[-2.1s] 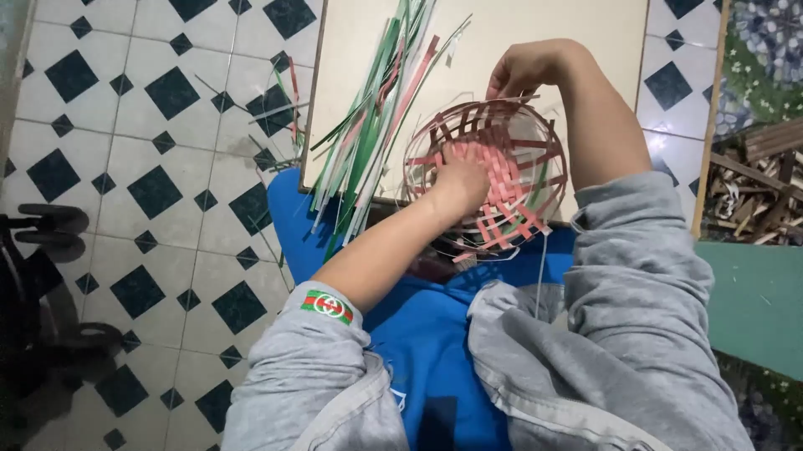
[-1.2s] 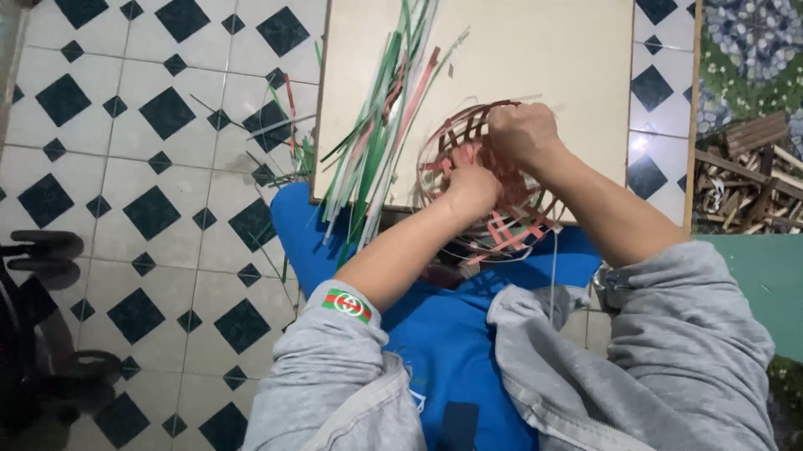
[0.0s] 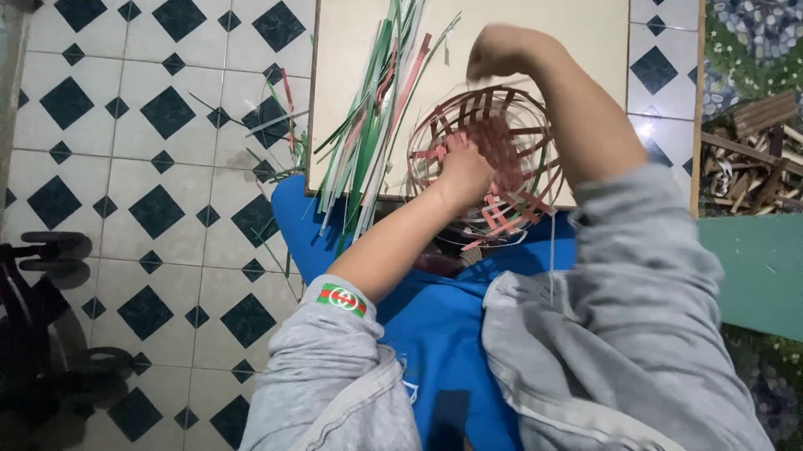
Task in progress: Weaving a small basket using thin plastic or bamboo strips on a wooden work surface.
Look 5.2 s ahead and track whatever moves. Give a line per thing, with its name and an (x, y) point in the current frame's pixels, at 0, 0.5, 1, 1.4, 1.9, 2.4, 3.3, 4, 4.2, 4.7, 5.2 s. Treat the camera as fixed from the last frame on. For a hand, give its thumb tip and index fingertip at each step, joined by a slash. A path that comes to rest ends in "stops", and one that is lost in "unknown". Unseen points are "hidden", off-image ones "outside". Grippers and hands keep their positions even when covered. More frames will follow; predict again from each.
pink woven strip basket: (484, 165) (490, 170) (489, 166) (487, 164) (495, 166) (531, 95) (505, 134) stops
left hand: (470, 178)/(485, 173) (477, 203)/(488, 187) (470, 183)/(494, 182) (478, 182)/(497, 177) (477, 189)/(484, 195) (583, 125)/(570, 122) (536, 212)/(541, 185) (525, 195)/(536, 185) (514, 199)/(538, 181) (517, 197)/(538, 181) (509, 199)/(535, 182)
right hand: (473, 82)/(472, 79) (494, 101)/(469, 98) (493, 95)/(477, 90) (484, 91)/(474, 82) (494, 91)/(489, 82) (597, 52)/(609, 30) (559, 150)/(569, 145) (565, 144)/(574, 138) (565, 141)/(572, 134) (563, 146)/(566, 144) (601, 144)/(606, 135)

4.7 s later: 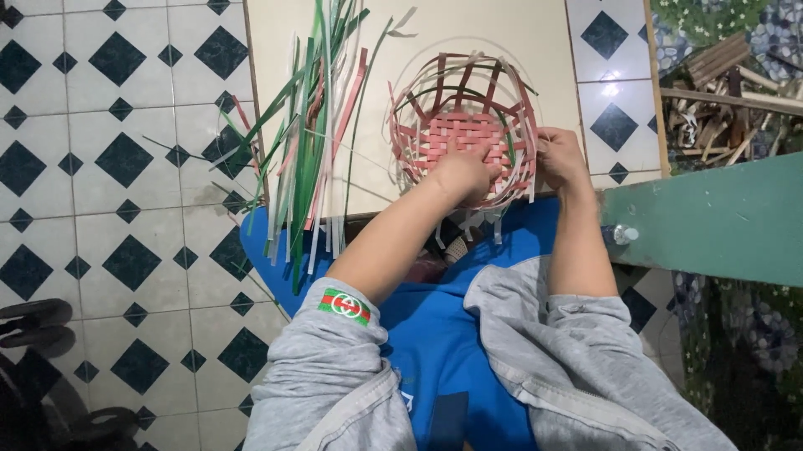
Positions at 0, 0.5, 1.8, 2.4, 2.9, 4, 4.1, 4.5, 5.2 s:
left hand: (481, 194)/(500, 173) (475, 196)/(499, 174) (500, 179)/(498, 179) (500, 175)/(489, 173) (500, 193)/(489, 180) (491, 205)/(484, 186) (491, 210)/(485, 185) (491, 211)/(488, 189) (508, 195)/(492, 189)
right hand: (517, 138)/(519, 135) (552, 129)/(557, 119) (507, 118)/(514, 123) (503, 119)/(512, 121) (495, 130)/(501, 138) (475, 105)/(480, 106) (478, 106)/(481, 109) (475, 154)/(475, 115) (482, 121)/(487, 125)

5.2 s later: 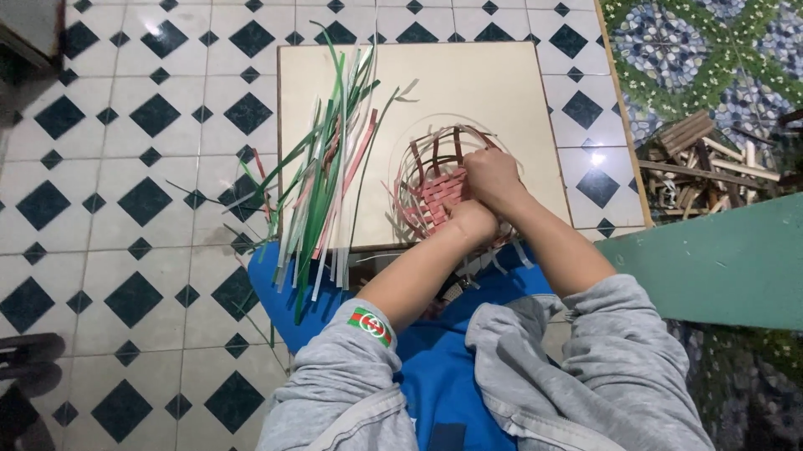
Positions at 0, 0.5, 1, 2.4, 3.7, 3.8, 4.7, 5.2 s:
left hand: (495, 230)/(481, 226) (458, 203)/(460, 211) (465, 233)/(465, 208) (465, 237)/(473, 192) (471, 243)/(473, 190) (469, 242)/(471, 190) (470, 239)/(469, 195) (471, 196)/(466, 181)
right hand: (471, 167)/(475, 170) (469, 169)/(471, 168) (464, 164)/(465, 165) (472, 154)/(471, 156) (479, 145)/(479, 147) (477, 151)/(471, 153) (462, 155)/(478, 172) (465, 162)/(479, 169)

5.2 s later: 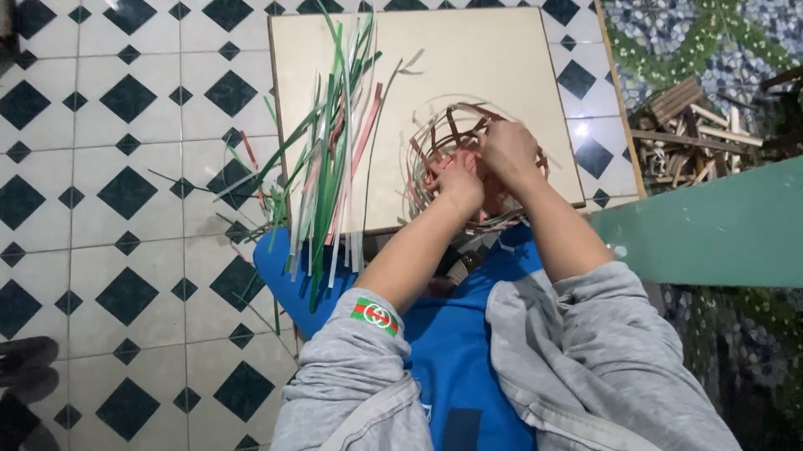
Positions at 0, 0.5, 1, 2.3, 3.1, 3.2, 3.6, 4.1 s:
left hand: (483, 170)/(476, 155) (488, 171)/(475, 148) (489, 172)/(471, 151) (486, 191)/(483, 171) (485, 187)/(473, 163) (485, 186)/(478, 163) (495, 191)/(480, 170) (491, 221)/(491, 167)
right hand: (477, 134)/(490, 141) (489, 133)/(497, 138) (501, 136)/(502, 138) (495, 137)/(505, 140) (487, 138)/(501, 146) (488, 135)/(502, 143) (486, 141)/(494, 148) (591, 128)/(585, 119)

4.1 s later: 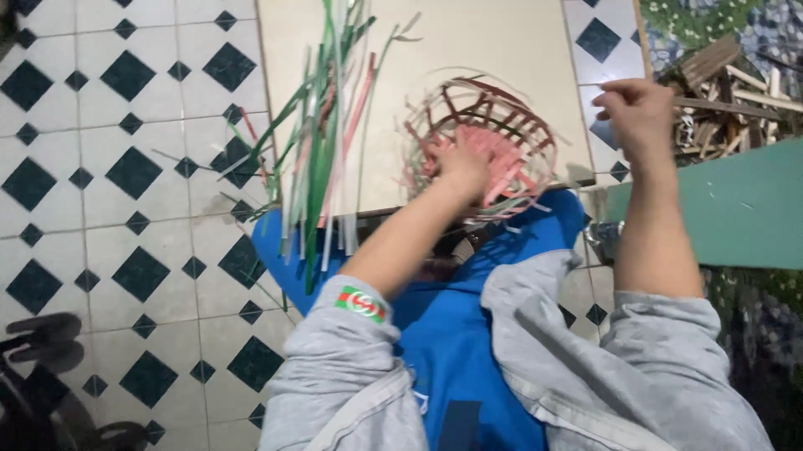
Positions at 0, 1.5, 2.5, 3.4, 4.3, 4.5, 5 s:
pink woven strip basket: (482, 149) (481, 144) (493, 95) (465, 126) stops
left hand: (489, 203)/(491, 144) (486, 206)/(497, 146) (546, 183)/(528, 143) (481, 174)/(493, 150) (480, 165)/(487, 151) (480, 167)/(488, 151) (474, 172)/(486, 151)
right hand: (602, 100)/(596, 90) (517, 71)/(516, 71) (559, 120)/(547, 125) (521, 129)/(521, 139) (521, 133)/(523, 140) (506, 125)/(505, 132) (516, 125)/(518, 141)

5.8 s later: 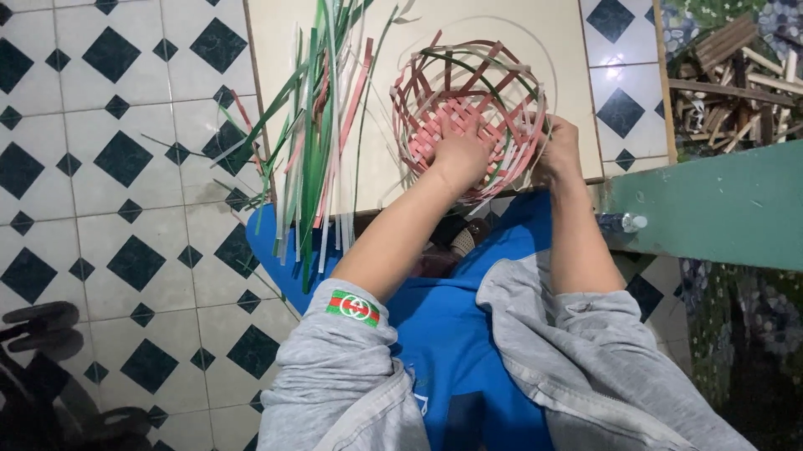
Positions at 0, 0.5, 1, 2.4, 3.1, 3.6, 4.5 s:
left hand: (475, 165)/(491, 143) (476, 168)/(490, 140) (485, 163)/(490, 147) (486, 158)/(496, 142) (496, 152)/(490, 129) (476, 159)/(481, 151) (485, 161)/(490, 145)
right hand: (511, 121)/(521, 120) (512, 128)/(513, 126) (540, 122)/(544, 121) (524, 114)/(530, 118) (512, 115)/(512, 115) (508, 85)/(509, 80) (505, 95)/(504, 96)

